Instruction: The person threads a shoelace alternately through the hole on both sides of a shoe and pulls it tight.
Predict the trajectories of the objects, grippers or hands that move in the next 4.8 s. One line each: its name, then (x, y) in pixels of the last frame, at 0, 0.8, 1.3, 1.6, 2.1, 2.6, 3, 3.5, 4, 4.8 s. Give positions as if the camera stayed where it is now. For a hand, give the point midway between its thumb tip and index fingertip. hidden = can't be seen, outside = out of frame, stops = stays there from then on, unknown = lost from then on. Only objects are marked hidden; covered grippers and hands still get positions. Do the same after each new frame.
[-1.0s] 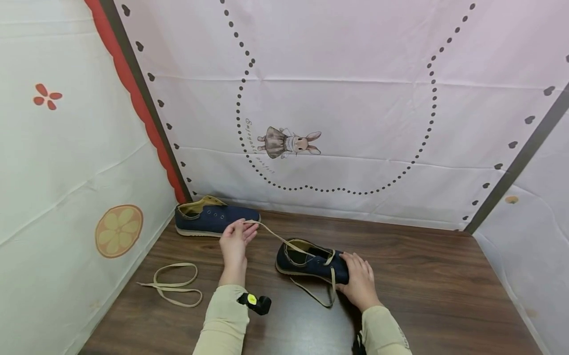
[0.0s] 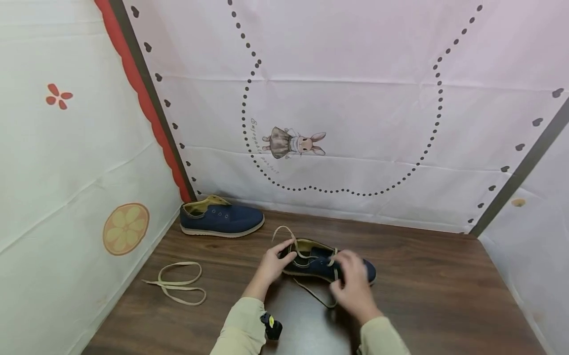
beige shoelace: (317, 261) (321, 270) (334, 254) (334, 259) (334, 260) (333, 261) (333, 261) (332, 262) (334, 257) (329, 250)
left hand: (284, 244) (285, 244) (286, 245) (286, 244) (311, 245) (310, 247) (305, 246) (313, 252) (307, 247) (278, 232)

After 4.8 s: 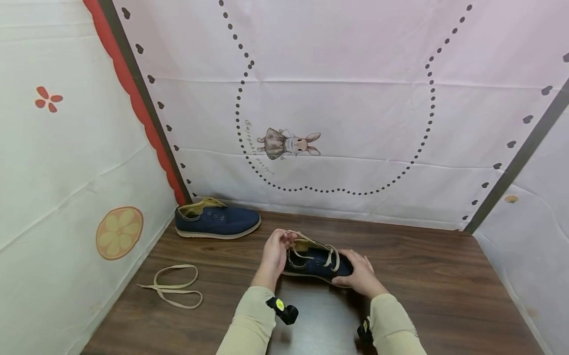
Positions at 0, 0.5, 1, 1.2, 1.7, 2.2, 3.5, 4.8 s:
beige shoelace: (325, 249) (320, 248) (316, 254) (316, 255) (327, 259) (327, 258) (320, 256) (316, 256)
left hand: (274, 233) (258, 230) (289, 239) (298, 244) (302, 257) (304, 255) (299, 252) (282, 228)

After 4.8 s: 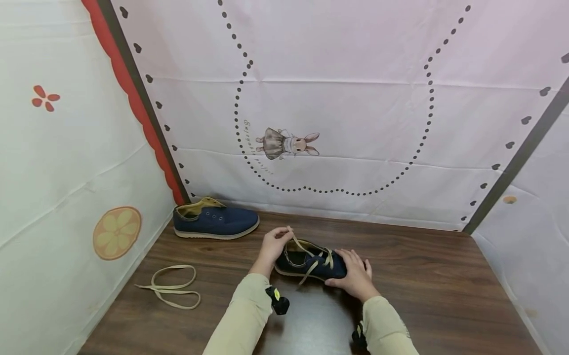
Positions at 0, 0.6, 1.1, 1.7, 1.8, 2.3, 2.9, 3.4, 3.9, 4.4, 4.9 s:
beige shoelace: (315, 256) (318, 259) (318, 260) (319, 257) (319, 256) (319, 256) (319, 254) (312, 245) (305, 242) (307, 247) (318, 227)
left hand: (280, 228) (285, 214) (290, 251) (294, 251) (295, 251) (301, 249) (301, 245) (291, 237) (291, 239) (280, 230) (242, 230)

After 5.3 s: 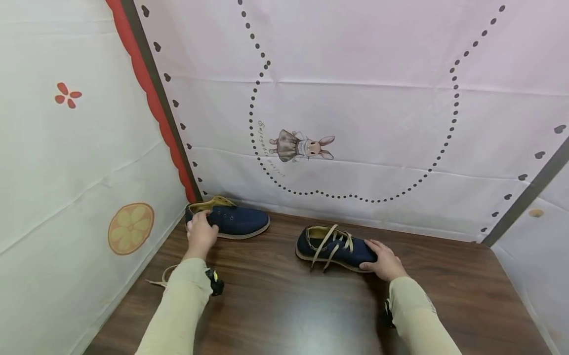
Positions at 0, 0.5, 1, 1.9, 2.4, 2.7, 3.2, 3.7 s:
navy blue shoe: (338, 250) (341, 244) (343, 242) (349, 245) stops
navy blue shoe: (228, 220) (229, 221) (227, 224) (267, 233) (309, 246) (319, 258) (322, 271) (327, 286)
left hand: (204, 217) (208, 219) (211, 224) (245, 236) (285, 249) (301, 261) (310, 275) (312, 288)
right hand: (350, 250) (353, 244) (350, 242) (334, 239) (329, 247) (333, 263) (334, 276) (337, 288)

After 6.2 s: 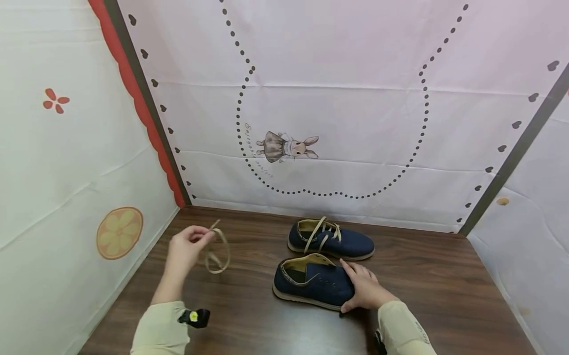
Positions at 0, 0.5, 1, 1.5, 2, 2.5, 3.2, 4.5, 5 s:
beige shoelace: (218, 251) (290, 300) (336, 329) (331, 321) (334, 321) (336, 320) (333, 309) (334, 291) (336, 292)
left hand: (202, 233) (288, 268) (325, 296) (322, 296) (324, 296) (327, 290) (324, 283) (312, 260) (306, 252)
right hand: (328, 280) (318, 263) (331, 270) (326, 276) (326, 278) (324, 279) (325, 263) (333, 257) (332, 265)

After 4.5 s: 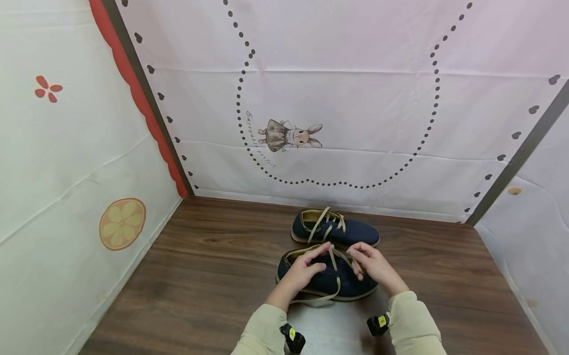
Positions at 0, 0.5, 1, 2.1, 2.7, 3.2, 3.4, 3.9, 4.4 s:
right hand: (337, 250) (336, 257) (327, 264) (326, 265) (324, 255) (332, 226) (334, 214) (335, 211) (348, 207)

